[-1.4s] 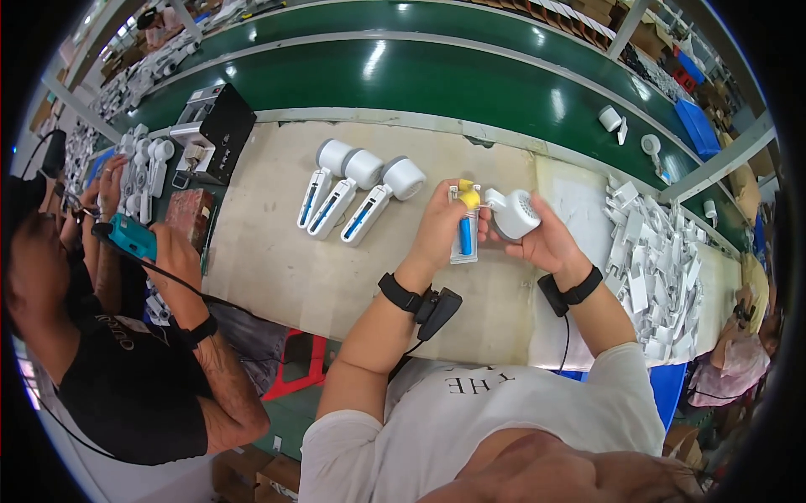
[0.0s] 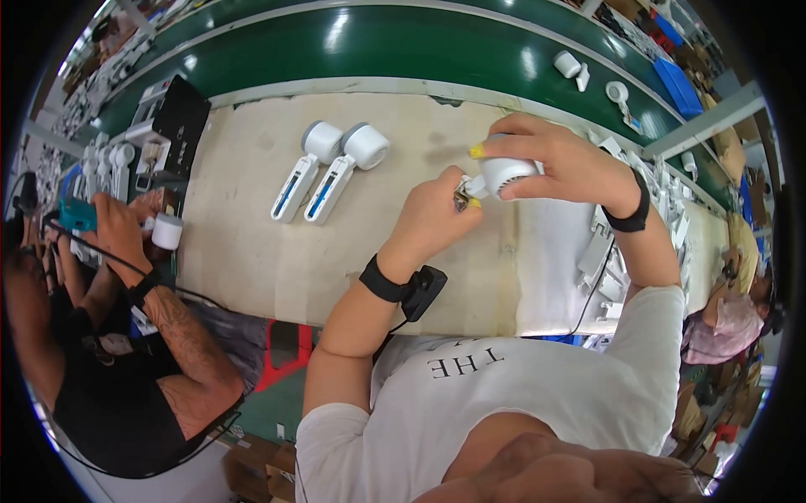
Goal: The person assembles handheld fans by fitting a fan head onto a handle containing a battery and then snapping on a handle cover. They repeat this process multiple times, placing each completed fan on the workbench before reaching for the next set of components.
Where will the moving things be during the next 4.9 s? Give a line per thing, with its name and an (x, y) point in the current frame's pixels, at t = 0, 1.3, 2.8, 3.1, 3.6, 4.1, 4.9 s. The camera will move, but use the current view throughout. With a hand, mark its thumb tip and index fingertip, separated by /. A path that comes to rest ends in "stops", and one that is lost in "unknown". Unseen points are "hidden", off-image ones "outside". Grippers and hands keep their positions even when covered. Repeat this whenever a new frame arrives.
white round fan head: (509, 169) (428, 128) (400, 156) (359, 143) (363, 136) (358, 125) (390, 168)
white fan handle with blue battery: (463, 196) (479, 196) (463, 159) (469, 155) (474, 157) (445, 161) (345, 185)
white handle cover: hidden (599, 188) hidden (428, 180) (430, 183) (416, 189) (371, 201)
white round fan head: (567, 64) (567, 64) (567, 64) (567, 64) (567, 64) (567, 64) (481, 37)
white fan handle with blue battery: (583, 78) (583, 78) (583, 78) (583, 78) (583, 78) (583, 78) (514, 42)
left hand: (474, 208)/(463, 191) (451, 162)/(459, 148) (439, 168)/(433, 150) (408, 154)/(409, 134) (406, 154)/(412, 136) (395, 148)/(400, 136) (366, 187)/(359, 170)
right hand: (512, 195)/(488, 148) (602, 203)/(591, 182) (443, 185)/(456, 126) (457, 191)/(459, 176) (460, 203)/(469, 196) (448, 217)/(445, 202) (524, 57)/(521, 51)

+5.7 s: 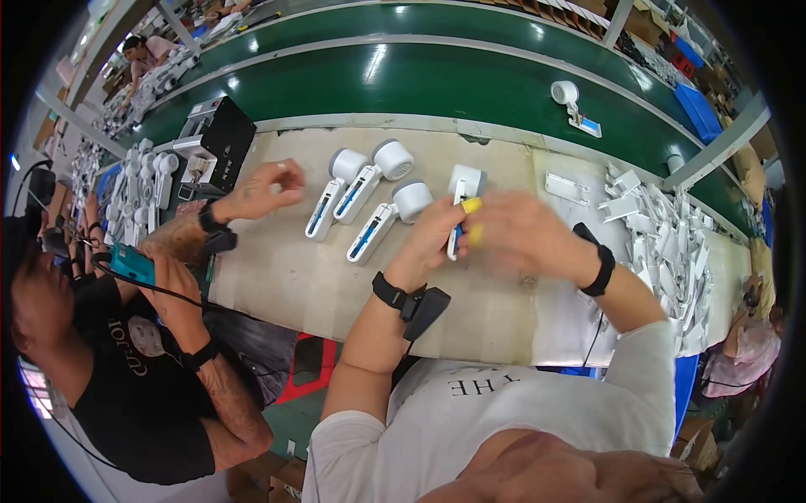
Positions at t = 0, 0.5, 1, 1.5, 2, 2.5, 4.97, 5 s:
white round fan head: (466, 181) (510, 237) (533, 202) (537, 201) (528, 209) (536, 178) (456, 182) (456, 184)
white fan handle with blue battery: (457, 224) (460, 243) (467, 233) (473, 216) (496, 235) (517, 232) (522, 201) (519, 202)
left hand: (472, 202)/(481, 204) (470, 227)/(498, 245) (475, 213)/(489, 206) (499, 230)/(495, 215) (509, 256)/(504, 234) (498, 222)/(507, 218) (474, 205)/(470, 177) (473, 205)/(467, 178)
right hand: (503, 255)/(481, 233) (521, 272)/(491, 207) (532, 225)/(545, 177) (547, 214)/(553, 187) (545, 240)/(521, 194) (560, 227)/(557, 192) (514, 234)/(522, 178) (510, 233)/(517, 178)

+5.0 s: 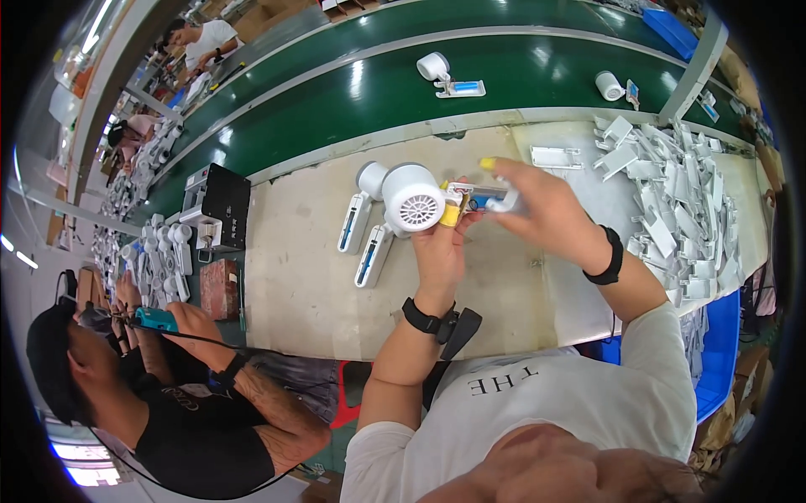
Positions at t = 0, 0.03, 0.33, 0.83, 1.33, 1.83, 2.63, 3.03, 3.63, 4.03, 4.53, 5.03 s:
white round fan head: (413, 199) (415, 200) (425, 205) (387, 216) (430, 197) (411, 213) (285, 226) stops
white fan handle with blue battery: (481, 199) (479, 199) (464, 204) (475, 213) (459, 242) (381, 236) (278, 264) stops
white handle cover: (506, 201) (499, 208) (490, 216) (473, 230) (459, 255) (370, 260) (286, 263) stops
white round fan head: (432, 67) (432, 67) (432, 67) (432, 67) (432, 67) (432, 67) (457, 167) (467, 204) (465, 227) (471, 218) (456, 242) (471, 213)
white fan handle with blue battery: (462, 89) (462, 89) (462, 89) (462, 89) (462, 89) (417, 94) (471, 196) (454, 242) (427, 271) (423, 276) (444, 252) (463, 275)
left hand: (455, 206)/(446, 179) (454, 206)/(444, 180) (462, 212)/(449, 187) (440, 221)/(435, 192) (446, 227)/(446, 209) (393, 240)/(384, 225) (353, 212)/(354, 214) (434, 198)/(454, 200) (440, 214)/(455, 210) (458, 223)/(462, 215) (484, 239)/(475, 225) (485, 225)/(491, 223)
right hand: (503, 224)/(494, 166) (497, 224)/(485, 169) (472, 218)/(453, 172) (488, 242)/(485, 217) (484, 256)/(489, 238) (426, 103)/(428, 79) (477, 213)/(483, 152) (503, 219)/(496, 159) (509, 217)/(486, 169) (507, 206)/(499, 169) (518, 217)/(489, 177) (517, 163)/(498, 137)

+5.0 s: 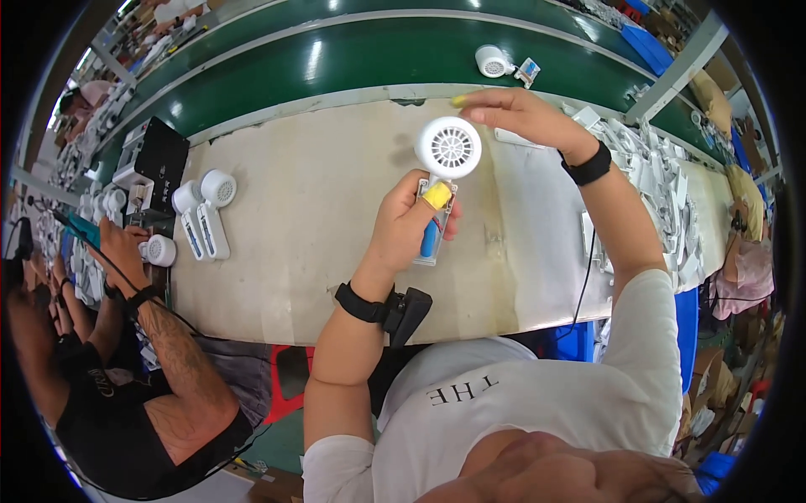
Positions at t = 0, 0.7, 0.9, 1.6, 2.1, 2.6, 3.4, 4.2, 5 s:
white round fan head: (448, 147) (363, 141) (371, 148) (360, 171) (322, 187) (355, 141) (259, 185) stops
white fan handle with blue battery: (432, 226) (430, 173) (443, 173) (421, 159) (435, 182) (363, 198) (233, 235) stops
white handle cover: (516, 137) (487, 167) (489, 173) (437, 174) (426, 202) (366, 212) (243, 236) stops
white round fan head: (491, 60) (491, 60) (491, 60) (491, 60) (491, 60) (491, 60) (420, 103) (444, 191) (472, 153)
white fan handle with blue battery: (528, 72) (528, 72) (528, 72) (528, 72) (528, 72) (528, 72) (426, 126) (395, 219) (403, 239)
left hand: (446, 190)/(452, 191) (402, 160)/(406, 142) (407, 165)/(412, 141) (407, 178)/(394, 150) (387, 191)/(378, 160) (353, 184)/(344, 170) (406, 143)/(389, 118) (383, 153)/(421, 149) (437, 191)/(440, 188)
right hand: (484, 133)/(465, 105) (511, 186)/(502, 159) (500, 186)/(493, 155) (454, 193)/(439, 142) (444, 212)/(434, 174) (424, 201)/(426, 185) (419, 87)/(408, 95) (447, 210)/(433, 156) (494, 156)/(487, 133)

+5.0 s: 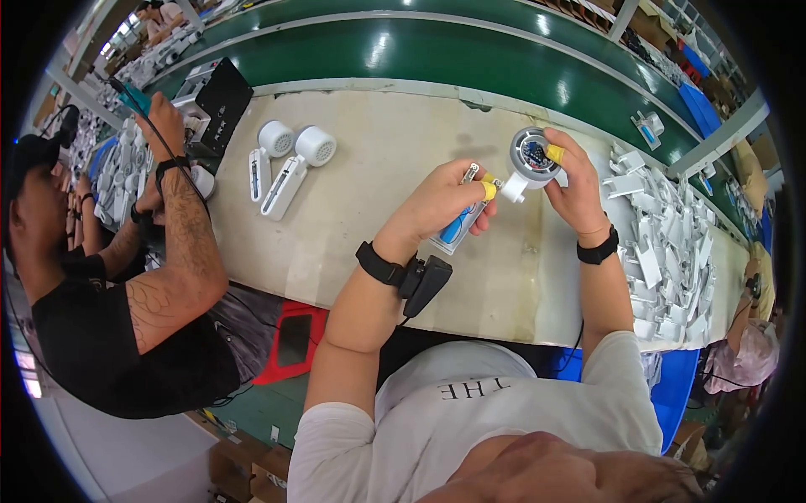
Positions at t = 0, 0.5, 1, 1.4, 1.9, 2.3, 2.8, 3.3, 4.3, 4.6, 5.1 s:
white round fan head: (535, 156) (540, 161) (526, 165) (540, 176) (564, 187) (557, 152) (489, 130) (454, 130) (469, 156) (477, 161) (462, 144)
white fan handle with blue battery: (461, 216) (470, 216) (481, 185) (482, 193) (508, 204) (553, 226) (525, 209) (525, 160) (557, 168) (559, 172) (536, 170)
white handle cover: hidden hidden hidden hidden hidden hidden (642, 244) (543, 191) (530, 224) (535, 229) (550, 195)
left hand: (489, 190)/(491, 189) (492, 198)/(494, 195) (492, 200)/(488, 195) (490, 210)/(486, 199) (495, 219)/(491, 213) (490, 178)/(499, 178) (488, 167)/(498, 156) (471, 157)/(477, 133) (490, 189)/(483, 141) (493, 196)/(486, 145) (486, 171)/(486, 141)
right hand: (543, 171)/(544, 148) (549, 168)/(549, 155) (545, 177)/(535, 148) (552, 192)/(540, 142) (534, 189)/(519, 157) (590, 194)/(591, 170) (637, 261)/(646, 235) (517, 211)/(531, 161) (511, 234)/(524, 193) (515, 237)/(528, 199) (528, 215)/(542, 169)

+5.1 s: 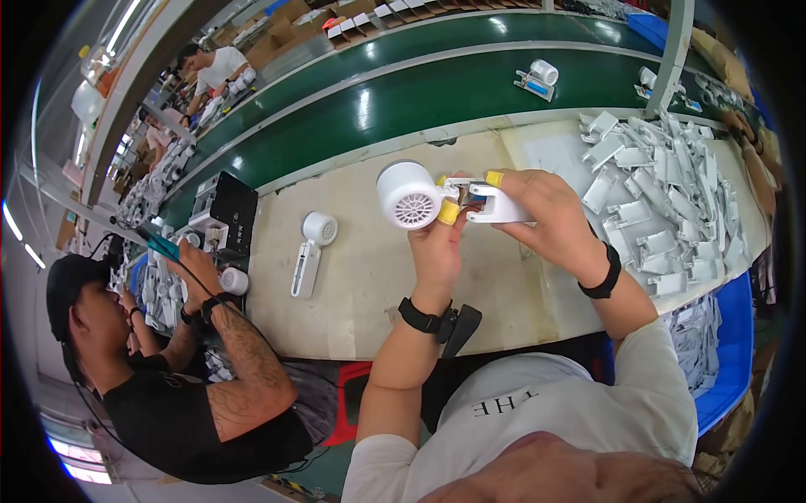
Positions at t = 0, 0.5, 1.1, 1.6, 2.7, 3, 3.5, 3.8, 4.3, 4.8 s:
white round fan head: (409, 196) (418, 205) (381, 202) (399, 208) (400, 181) (348, 224) stops
white fan handle with blue battery: (471, 194) (465, 199) (466, 200) (458, 196) (396, 238) (323, 266) stops
white handle cover: (499, 206) (485, 214) (463, 217) (473, 216) (401, 248) (368, 255) (331, 263) stops
white round fan head: (544, 72) (544, 72) (544, 72) (544, 72) (544, 72) (544, 72) (393, 148) (414, 173) (472, 194) (495, 175)
white fan handle with blue battery: (535, 87) (535, 87) (535, 87) (535, 87) (535, 87) (478, 93) (429, 139) (432, 202) (426, 239) (450, 219)
left hand: (453, 204)/(447, 177) (463, 209)/(446, 187) (430, 205)/(422, 180) (442, 206)/(434, 181) (394, 218)/(389, 201) (342, 240)/(328, 227) (400, 174)/(417, 172) (421, 166)/(440, 162) (434, 198)/(454, 185) (488, 220)/(482, 213)
right hand: (504, 226)/(496, 183) (488, 229)/(478, 183) (484, 228)/(478, 219) (481, 236)/(478, 185) (471, 235)/(476, 217) (493, 93)/(502, 87) (465, 142)/(465, 151) (478, 208)/(480, 199) (502, 212)/(493, 158) (518, 178)/(515, 165)

